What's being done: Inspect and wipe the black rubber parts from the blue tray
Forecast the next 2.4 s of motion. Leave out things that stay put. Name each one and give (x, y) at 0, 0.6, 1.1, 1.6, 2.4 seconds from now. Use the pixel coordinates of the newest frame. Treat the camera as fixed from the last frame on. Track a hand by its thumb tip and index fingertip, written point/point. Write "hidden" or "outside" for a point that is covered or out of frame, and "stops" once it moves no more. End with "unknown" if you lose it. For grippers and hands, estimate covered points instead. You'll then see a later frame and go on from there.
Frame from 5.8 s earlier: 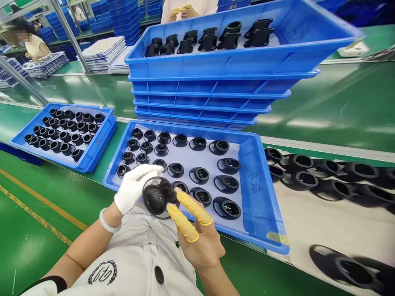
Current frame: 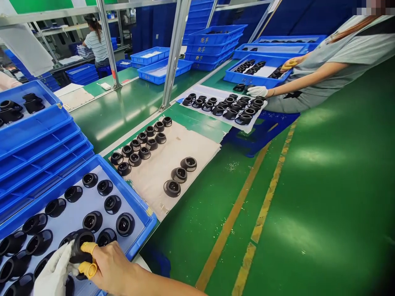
black rubber part: (83, 247) (89, 233) (83, 243) (77, 250) (84, 248)
right hand: (79, 272)/(81, 246) (93, 258)/(91, 233) (91, 257)/(84, 244) (85, 263)/(84, 256) (85, 261)/(89, 247)

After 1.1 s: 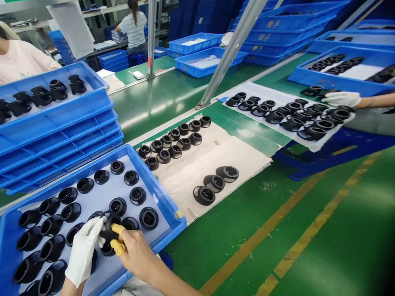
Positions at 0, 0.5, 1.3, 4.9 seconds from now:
black rubber part: (111, 227) (105, 232) (111, 231) (103, 233)
left hand: (105, 220)/(105, 221) (96, 229)/(99, 225) (102, 232)/(102, 222) (91, 232)/(95, 227)
right hand: (117, 242)/(111, 227) (111, 245)/(110, 238) (110, 243)/(114, 231) (132, 230)/(127, 215)

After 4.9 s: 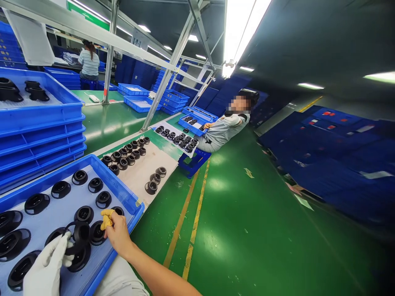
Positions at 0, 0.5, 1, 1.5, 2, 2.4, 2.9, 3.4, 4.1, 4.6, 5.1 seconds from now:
black rubber part: (79, 235) (33, 257) hidden hidden hidden hidden hidden outside hidden (36, 247) outside
left hand: (67, 237)/(66, 236) (47, 246)/(54, 241) outside outside outside outside outside outside unknown
right hand: (106, 225)/(100, 215) (105, 225)/(98, 224) outside outside (28, 268)/(22, 290) (26, 279)/(20, 274) (4, 283)/outside (17, 264)/(19, 277) (51, 246)/(30, 236) (37, 258)/(36, 244) (33, 261)/(27, 273)

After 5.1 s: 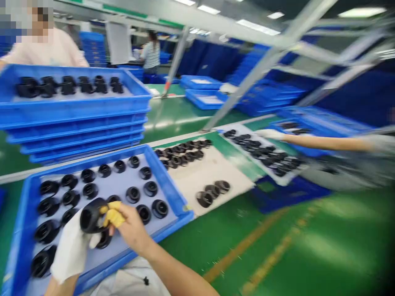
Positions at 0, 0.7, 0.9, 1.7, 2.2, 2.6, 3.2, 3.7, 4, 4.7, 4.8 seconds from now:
black rubber part: (94, 216) (57, 224) (61, 216) (70, 220) (89, 199) (100, 185) stops
black rubber part: (145, 173) (145, 173) (145, 173) (145, 173) (145, 173) (145, 173) (140, 173) (98, 213) (102, 214) (95, 229) (94, 228)
left hand: (98, 214)/(104, 214) (73, 209)/(79, 207) (66, 208)/(73, 217) (73, 217)/(76, 221) (74, 220)/(78, 214) (71, 222)/(77, 218) (87, 217)/(91, 215) (85, 213)/(92, 213) (85, 213)/(92, 208) (79, 219)/(90, 210) (83, 219)/(91, 219)
right hand: (106, 211)/(101, 217) (93, 207)/(91, 214) (88, 207)/(91, 221) (102, 211)/(94, 202) (101, 199)/(105, 187) (109, 187)/(113, 179) (135, 178)/(141, 167) (97, 218)/(101, 196) (109, 207)/(104, 202) (96, 244)/(100, 234) (104, 231)/(97, 241)

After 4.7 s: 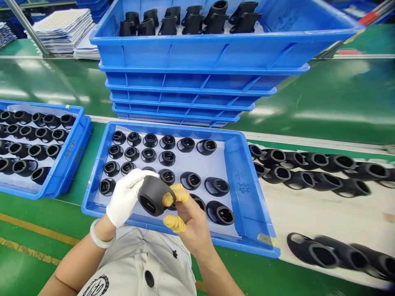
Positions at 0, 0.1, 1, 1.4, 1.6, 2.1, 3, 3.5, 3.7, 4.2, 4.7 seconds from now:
black rubber part: (156, 196) (155, 194) (166, 187) (170, 194) (170, 197) (161, 199) (155, 187) (181, 169) (196, 160) (188, 161) (188, 161)
left hand: (147, 180)/(156, 176) (151, 183)/(155, 185) (152, 172)/(156, 191) (156, 181)/(160, 189) (159, 190)/(158, 191) (150, 182)/(155, 181) (145, 174)/(146, 180) (147, 177)/(148, 174) (147, 182)/(150, 180) (158, 210)/(165, 208) (112, 184)/(120, 186)
right hand: (164, 217)/(165, 207) (175, 211)/(161, 212) (162, 191)/(164, 199) (161, 191)/(158, 205) (170, 192)/(164, 195) (177, 198)/(165, 199) (171, 184)/(160, 184) (176, 175)/(185, 162) (191, 164)/(200, 155) (152, 163)/(153, 152) (108, 171)/(113, 158)

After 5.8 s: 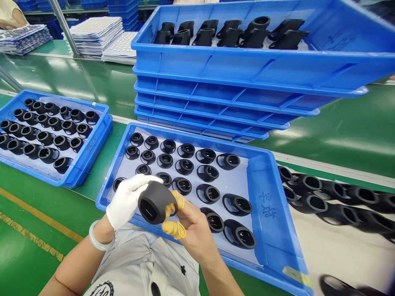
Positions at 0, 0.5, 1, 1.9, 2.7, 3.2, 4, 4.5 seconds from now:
black rubber part: (157, 202) (165, 190) (172, 194) (174, 201) (163, 197) (171, 188) (210, 186) (233, 180)
left hand: (151, 185)/(159, 183) (154, 177)/(155, 188) (152, 177)/(162, 185) (167, 199)/(167, 203) (161, 187)/(160, 191) unknown
right hand: (163, 223)/(163, 218) (179, 194)/(173, 202) (168, 201)/(169, 207) (168, 199)/(166, 210) (182, 209)/(175, 209) (191, 194)/(183, 200) (203, 190)/(211, 176) (230, 181)/(247, 173)

